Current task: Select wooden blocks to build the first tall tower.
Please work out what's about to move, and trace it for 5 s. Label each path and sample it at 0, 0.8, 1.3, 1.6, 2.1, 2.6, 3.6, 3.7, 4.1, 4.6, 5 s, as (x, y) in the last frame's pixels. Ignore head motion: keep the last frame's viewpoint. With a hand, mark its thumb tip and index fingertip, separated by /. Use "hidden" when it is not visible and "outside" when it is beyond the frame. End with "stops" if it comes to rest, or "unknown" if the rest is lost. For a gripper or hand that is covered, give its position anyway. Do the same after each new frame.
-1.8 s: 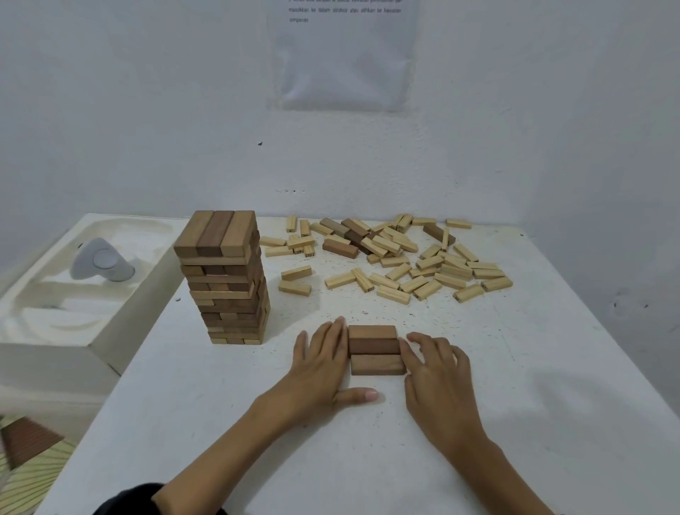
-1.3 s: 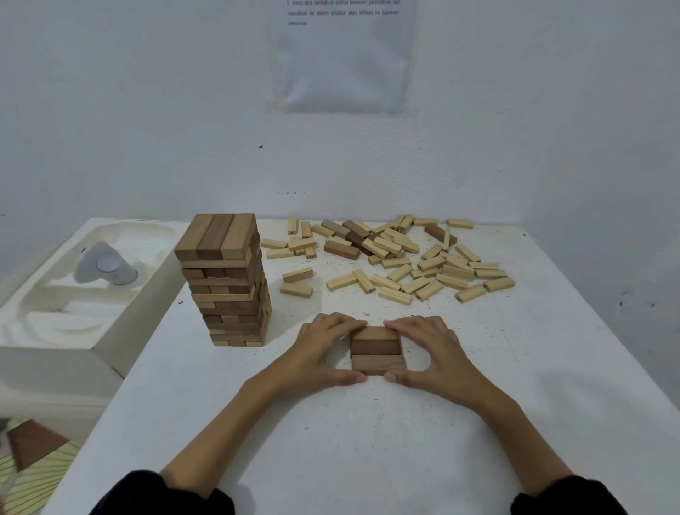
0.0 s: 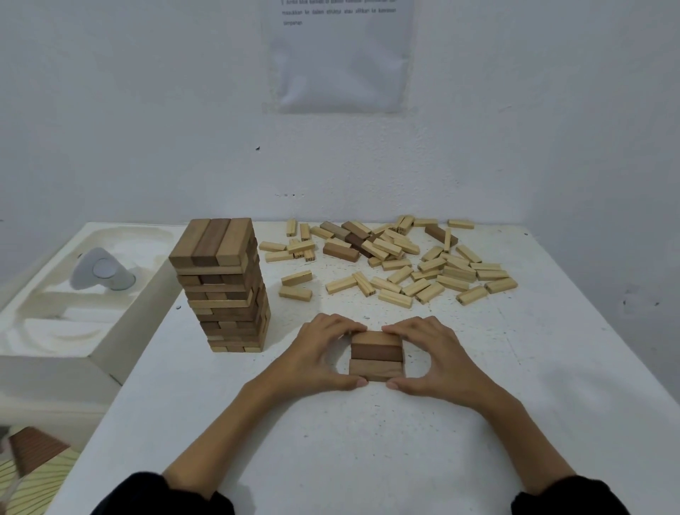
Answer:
row of three brown wooden blocks: (376, 356) (357, 257) (220, 210) (206, 229) (206, 230) (212, 230) stops
left hand: (372, 380)/(370, 326) (343, 289)/(344, 232) (201, 231)/(213, 187) (186, 250)/(205, 209) (139, 199)/(181, 176) (133, 197)/(191, 211) (112, 148)/(185, 157) (139, 130)/(205, 142) (366, 230)/(368, 214) (370, 272)/(367, 257) (346, 258)/(345, 239)
right hand: (383, 381)/(377, 327) (373, 293)/(356, 225) (233, 233)/(229, 183) (213, 249)/(217, 202) (227, 186)/(255, 167) (238, 216)/(250, 223) (281, 190)/(276, 195) (309, 174)/(291, 180) (434, 217)/(406, 201) (414, 302)/(409, 283) (447, 261)/(446, 246)

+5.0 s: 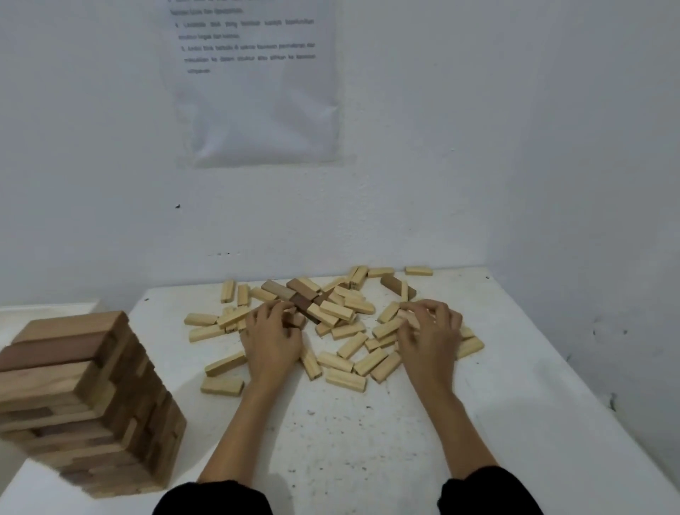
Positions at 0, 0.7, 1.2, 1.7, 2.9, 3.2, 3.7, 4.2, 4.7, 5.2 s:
medium brown wooden block: (294, 317) (299, 316) (307, 324) (302, 320) (303, 328) (297, 416) (266, 450) (267, 467) (269, 492) (276, 484)
dark brown wooden block: (303, 305) (303, 305) (315, 310) (310, 318) (316, 321) (313, 416) (285, 492) (281, 507) (281, 507) (290, 500)
tan brown wooden block: (397, 286) (393, 285) (390, 283) hidden (368, 300) (373, 376) (353, 495) (324, 508) (316, 502) (322, 482)
left hand: (290, 326)/(289, 301) (295, 329)/(299, 306) (295, 334)/(309, 314) (297, 328)/(304, 305) (327, 329)/(316, 305) (325, 419)/(314, 390) (293, 449)/(286, 427) (268, 440)/(280, 422) outside/(294, 415) outside/(298, 424)
right hand: (405, 323)/(402, 305) (394, 295)/(396, 286) (397, 292)/(389, 278) (355, 285)/(331, 279) (365, 301)/(347, 280) (372, 372)/(363, 351) (355, 454)/(341, 438) outside/(326, 456) outside/(316, 420) outside/(316, 420)

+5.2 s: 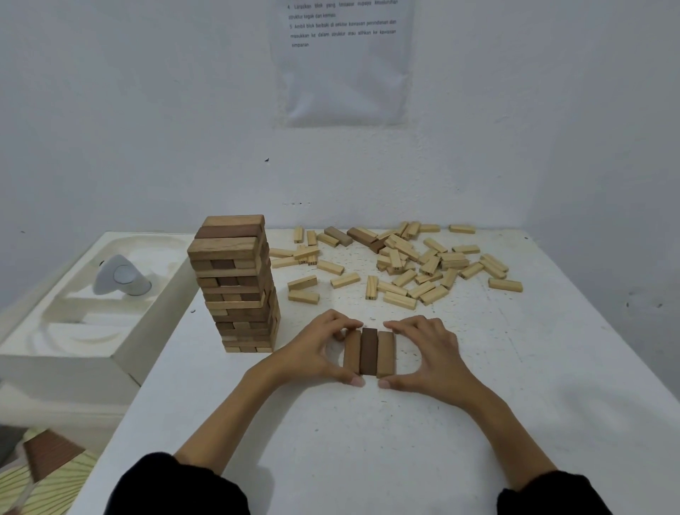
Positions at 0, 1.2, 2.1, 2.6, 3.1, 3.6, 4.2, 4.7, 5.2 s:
medium brown wooden block: (353, 351) (352, 353) (345, 256) (242, 203) (214, 223) (215, 225) (204, 227) (196, 229) (196, 229)
dark brown wooden block: (369, 351) (367, 352) (367, 258) (256, 203) (227, 221) (229, 224) (223, 226) stops
tan brown wooden block: (386, 354) (385, 353) (390, 256) (280, 202) (249, 220) (249, 222) (247, 225) stops
left hand: (363, 379)/(365, 321) (364, 376)/(364, 327) (360, 286)/(363, 232) (244, 223)/(262, 186) (209, 241)/(232, 205) (206, 246)/(231, 206) (292, 208)/(301, 190) (387, 309)/(389, 298) (352, 241)/(350, 233)
right hand: (381, 384)/(379, 319) (372, 378)/(369, 327) (365, 291)/(369, 232) (254, 223)/(264, 184) (223, 237)/(235, 202) (222, 242)/(235, 198) (348, 231)/(344, 194) (408, 305)/(401, 283) (379, 243)/(388, 226)

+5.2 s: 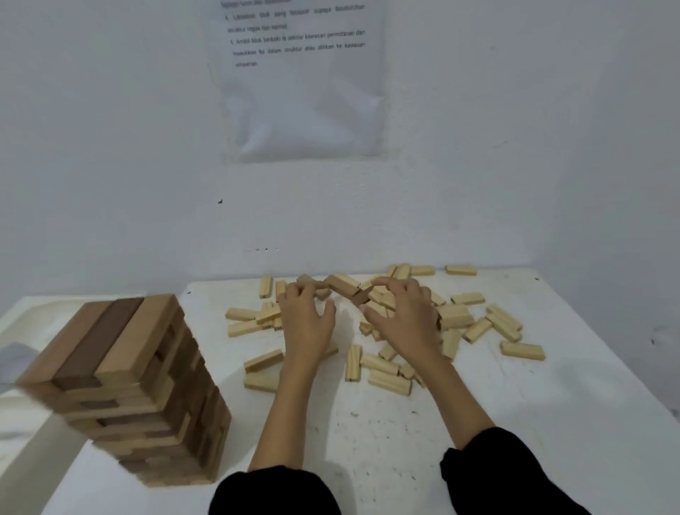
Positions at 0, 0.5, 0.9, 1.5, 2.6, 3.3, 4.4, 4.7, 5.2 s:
greyish wooden block: (313, 285) (319, 292) (317, 293) (306, 296) (337, 316) (319, 493) (366, 514) outside outside
brown wooden block: (341, 286) (341, 286) (340, 287) (331, 292) (390, 287) (401, 469) (381, 501) stops
reddish brown wooden block: (360, 297) (360, 300) (359, 308) hidden (418, 325) (455, 472) (400, 456) (393, 468) (377, 465)
left hand: (327, 300)/(325, 289) (335, 293)/(320, 266) (327, 292)/(310, 262) (318, 297)/(302, 270) (357, 330)/(346, 285) outside/(329, 446) outside/(360, 423) (322, 464)/(347, 421) (358, 485)/(330, 413)
right hand: (361, 305)/(371, 280) (346, 300)/(357, 278) (348, 313)/(342, 281) (321, 301)/(337, 282) (402, 306)/(409, 291) (419, 471)/(416, 437) (408, 460)/(408, 436) (427, 454)/(421, 411) outside/(411, 421)

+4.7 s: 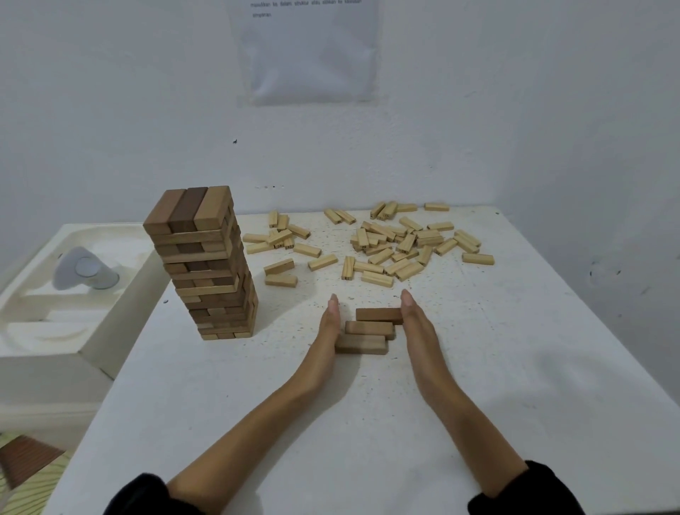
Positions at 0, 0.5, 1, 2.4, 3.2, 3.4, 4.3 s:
greyish wooden block: (361, 344) (372, 343) (373, 344) (371, 344) (337, 210) (267, 177) (179, 203)
brown wooden block: (370, 329) (370, 329) (370, 329) (370, 328) (336, 193) (267, 161) (186, 190)
reddish brown wooden block: (379, 314) (369, 313) (369, 313) (369, 315) (334, 180) (267, 148) (190, 180)
left hand: (334, 295)/(348, 287) (357, 316)/(334, 289) (369, 334)/(339, 296) (366, 354)/(362, 306) (325, 226)/(326, 174) (252, 190)/(260, 144) (165, 214)/(185, 177)
right hand: (402, 299)/(399, 284) (384, 351)/(392, 291) (379, 359)/(390, 291) (372, 356)/(369, 307) (346, 228)/(337, 171) (277, 196)/(271, 141) (186, 213)/(197, 171)

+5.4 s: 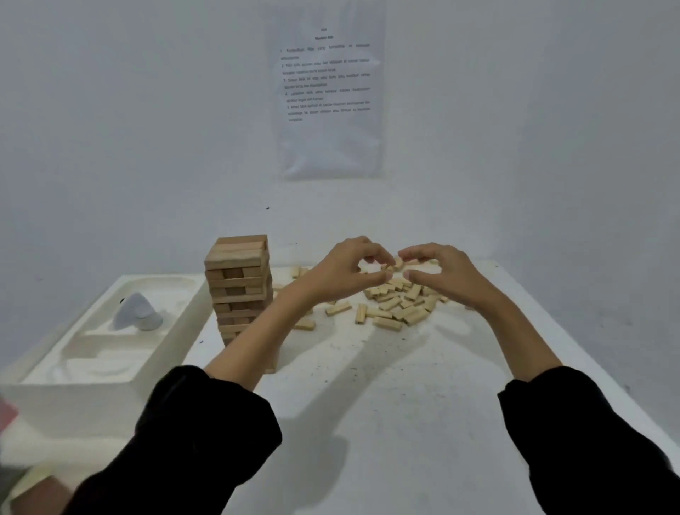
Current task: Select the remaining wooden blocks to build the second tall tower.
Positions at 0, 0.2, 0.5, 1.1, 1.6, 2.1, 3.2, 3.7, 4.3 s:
small pale wooden block: (388, 324) (388, 324) (388, 324) (366, 332) (364, 351) (367, 351) (367, 353) (367, 353) (416, 363)
small pale wooden block: (416, 316) (416, 316) (416, 316) (403, 324) (383, 347) (378, 349) (378, 350) (378, 351) (427, 362)
small pale wooden block: (403, 310) (403, 310) (403, 310) (403, 310) (403, 310) (403, 310) (389, 352) (389, 352) (439, 362)
left hand: (391, 272)/(395, 263) (396, 318)/(399, 310) (388, 330)/(389, 315) (373, 329)/(374, 315) (370, 368)/(370, 334) (382, 368)/(378, 334) (380, 369)/(376, 338) (381, 368)/(376, 340) (434, 381)/(425, 351)
right hand: (402, 271)/(396, 254) (410, 314)/(404, 296) (409, 325)/(419, 308) (394, 338)/(405, 311) (385, 364)/(383, 324) (378, 354)/(384, 315) (393, 368)/(387, 335) (382, 369)/(379, 332) (435, 379)/(424, 347)

